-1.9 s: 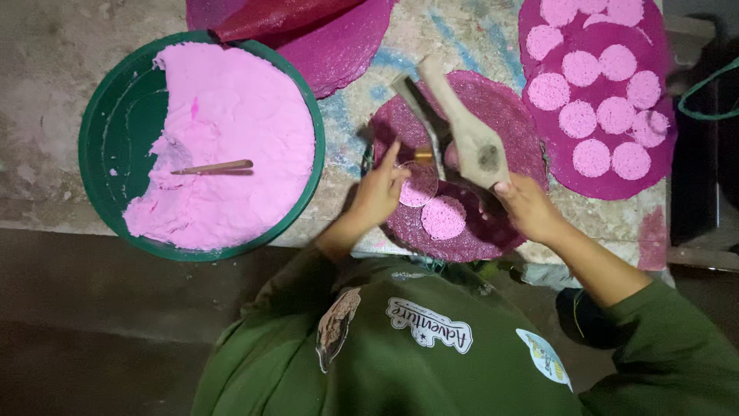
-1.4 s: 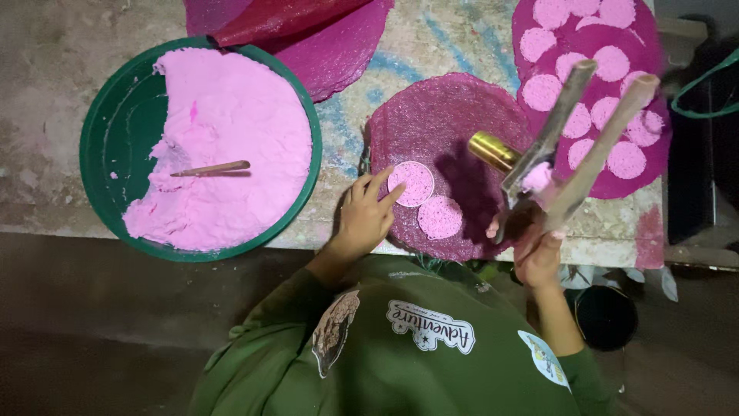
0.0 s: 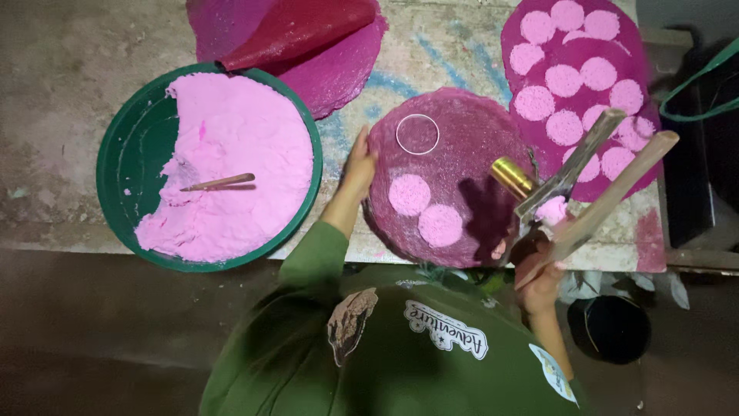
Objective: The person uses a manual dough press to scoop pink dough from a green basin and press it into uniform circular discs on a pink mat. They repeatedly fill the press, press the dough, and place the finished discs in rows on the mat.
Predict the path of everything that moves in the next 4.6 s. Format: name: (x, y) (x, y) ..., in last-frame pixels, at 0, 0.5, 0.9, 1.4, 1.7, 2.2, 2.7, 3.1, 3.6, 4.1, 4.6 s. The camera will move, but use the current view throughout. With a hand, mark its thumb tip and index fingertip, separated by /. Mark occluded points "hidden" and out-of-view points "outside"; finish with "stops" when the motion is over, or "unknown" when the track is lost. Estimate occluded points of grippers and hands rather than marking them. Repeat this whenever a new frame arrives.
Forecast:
wooden dough press with brass nozzle: (566, 202) (577, 214) (576, 215) (457, 188) (422, 167) (435, 164) (419, 169) (424, 159) (468, 148) (594, 194) (368, 294)
white ring mold: (417, 134) (404, 171) (421, 190) (415, 193) (415, 193) (415, 193) (415, 193) (415, 193) (415, 193) (413, 152) (400, 134)
left hand: (386, 139)/(370, 112) (411, 196)/(412, 188) (423, 218)/(424, 214) (358, 113)/(389, 122) (326, 113)/(348, 128) (352, 113)/(365, 128) (339, 114)/(353, 130) (347, 105)/(360, 119) (411, 193)/(399, 133) (417, 182)/(410, 111) (361, 302)/(378, 275)
right hand: (562, 263)/(533, 242) (576, 269)/(540, 241) (572, 277)/(532, 242) (500, 195)/(487, 233) (452, 177)/(474, 207) (458, 177)/(486, 191) (446, 179)/(465, 199) (450, 172)/(474, 189) (507, 186)/(486, 193) (599, 246)/(547, 240) (425, 297)/(444, 239)

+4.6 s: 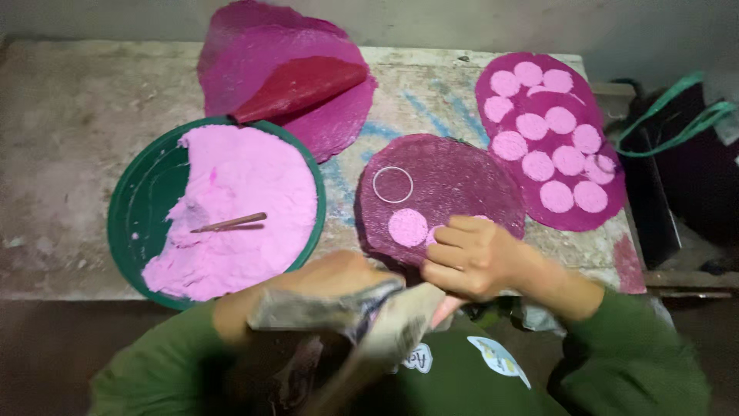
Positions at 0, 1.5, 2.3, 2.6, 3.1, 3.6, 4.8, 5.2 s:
wooden dough press with brass nozzle: (375, 318) (113, 219) (171, 195) (180, 202) (148, 190) (114, 166) (176, 201) (137, 196)
wooden-handled spatula: (230, 222) (198, 220) (208, 183) (188, 200) (176, 190) (199, 169) (156, 182) (156, 183)
left hand: (368, 327)/(382, 301) (151, 222)/(133, 210) (186, 214)/(149, 174) (196, 218)/(183, 197) (177, 201)/(139, 169) (150, 181)/(86, 151) (198, 221)/(169, 182) (161, 206)/(136, 182)
right hand: (428, 317)/(440, 264) (229, 230)/(237, 222) (234, 181)/(242, 175) (239, 190)/(231, 181) (238, 191)/(230, 182) (225, 186)/(216, 167) (194, 177)/(180, 171) (206, 182)/(204, 175)

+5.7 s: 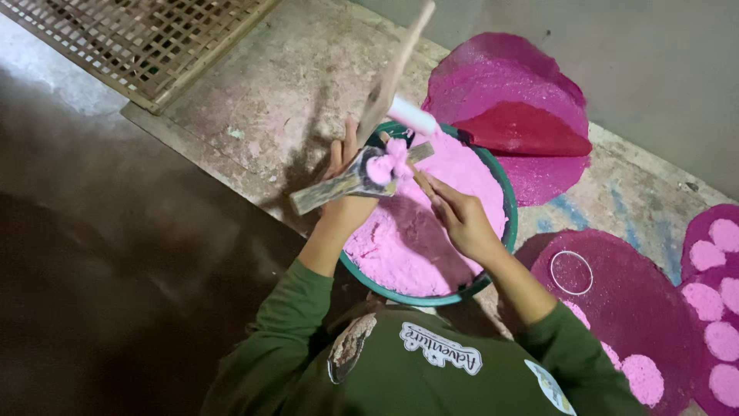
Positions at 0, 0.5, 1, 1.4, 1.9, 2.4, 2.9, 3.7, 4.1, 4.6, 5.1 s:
wooden dough press with brass nozzle: (372, 150) (347, 125) (504, 296) (540, 378) outside outside outside (589, 390) (565, 329) (576, 332) (556, 326)
white ring mold: (572, 273) (572, 273) (572, 273) (572, 273) (572, 273) (572, 273) (539, 340) (625, 372) stops
wooden-handled spatula: (425, 183) (394, 223) (387, 247) stops
round dark pink mesh mat: (606, 314) (606, 314) (606, 314) (606, 314) (587, 339) (595, 342) (620, 348) stops
left hand: (384, 176)/(366, 135) (358, 167)/(360, 162) (500, 317)/(501, 289) (515, 387)/(534, 362) (533, 275)/(528, 241) (487, 325)/(469, 283) (498, 351)/(529, 298) (548, 290)/(584, 289) (509, 248)/(518, 248) (525, 250)/(532, 254) (509, 243)/(516, 249)
right hand: (432, 204)/(421, 176) (415, 216)/(408, 174) (595, 342)/(622, 314) outside/(619, 388) outside outside outside outside (603, 375)/(583, 405) (607, 376)/(608, 412) (582, 368)/(576, 405)

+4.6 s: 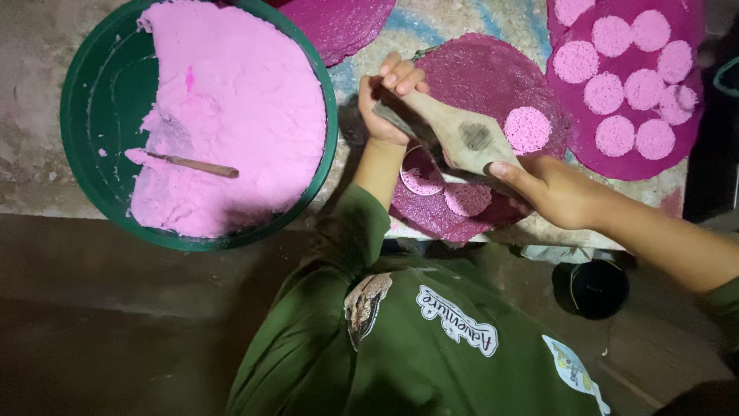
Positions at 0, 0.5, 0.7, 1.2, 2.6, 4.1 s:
wooden dough press with brass nozzle: (456, 139) (437, 143) (454, 133) (439, 123) (618, 184) (438, 143)
left hand: (372, 75)/(381, 76) (354, 77)/(364, 79) (370, 70)/(380, 71) (357, 55)/(379, 48) (394, 160)/(377, 124) (349, 86)/(367, 102)
right hand: (493, 167)/(512, 197) (472, 172)/(485, 206) (486, 159)/(500, 193) (471, 159)/(466, 146) (606, 236)/(585, 191) (473, 155)/(487, 180)

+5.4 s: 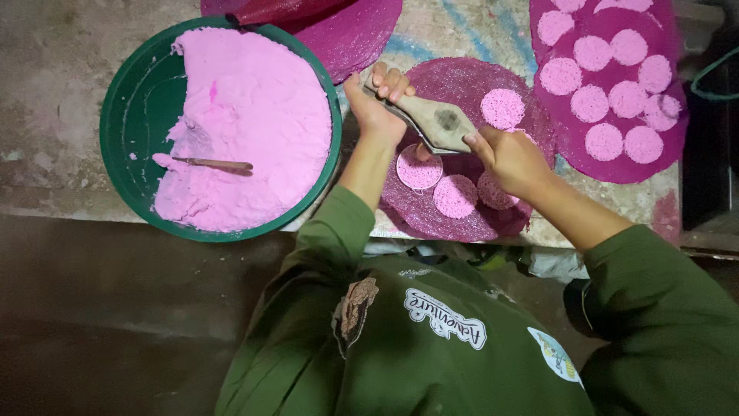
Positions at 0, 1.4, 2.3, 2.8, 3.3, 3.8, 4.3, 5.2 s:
wooden dough press with brass nozzle: (436, 122) (571, 152) (606, 181) (441, 237) (335, 259) (202, 125) (117, 131) (99, 110)
white ring mold: (419, 166) (417, 164) (438, 148) (467, 133) stops
wooden-handled spatula: (214, 164) (214, 164) (214, 164) (214, 164) (214, 164) hidden hidden (225, 136)
left hand: (359, 68)/(377, 83) (403, 167)/(406, 162) (429, 177)/(444, 114) (471, 249)/(497, 230) (323, 244)/(329, 230) (209, 180)/(233, 166) (153, 128)/(133, 122) (137, 114)/(68, 97)
right hand: (471, 138)/(486, 151) (586, 201)/(540, 198) (599, 232)/(554, 222) (493, 284)/(521, 251) (393, 248)/(407, 222) (272, 17)/outside (248, 116)/(256, 112) (287, 130)/(272, 130)

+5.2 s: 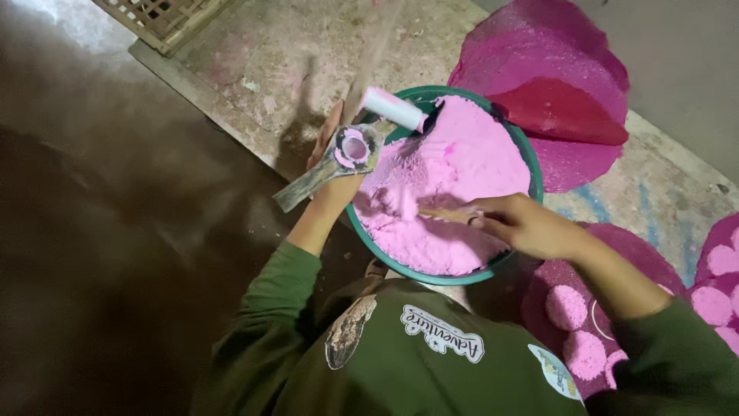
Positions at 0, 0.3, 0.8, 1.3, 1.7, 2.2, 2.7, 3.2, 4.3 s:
wooden dough press with brass nozzle: (358, 129) (410, 174) (395, 164) (395, 159) (396, 154) (391, 148) (392, 148) (411, 158) (355, 87)
wooden-handled spatula: (448, 214) (472, 186) (470, 180) (478, 184) (471, 178) (469, 163) (481, 171) (476, 181) (440, 207)
left hand: (379, 147)/(347, 110) (416, 181)/(412, 142) (410, 191)/(403, 138) (402, 181)/(407, 134) (411, 175)/(420, 125) (387, 172)/(388, 118) (400, 166)/(413, 124) (409, 162)/(422, 126) (372, 122)/(368, 121)
right hand: (476, 226)/(458, 215) (499, 195)/(493, 190) (538, 199)/(524, 184) (528, 202)/(511, 185) (521, 208)/(505, 182) (542, 202)/(521, 180) (521, 199)/(501, 177) (449, 188)/(443, 179) (446, 225)/(431, 198)

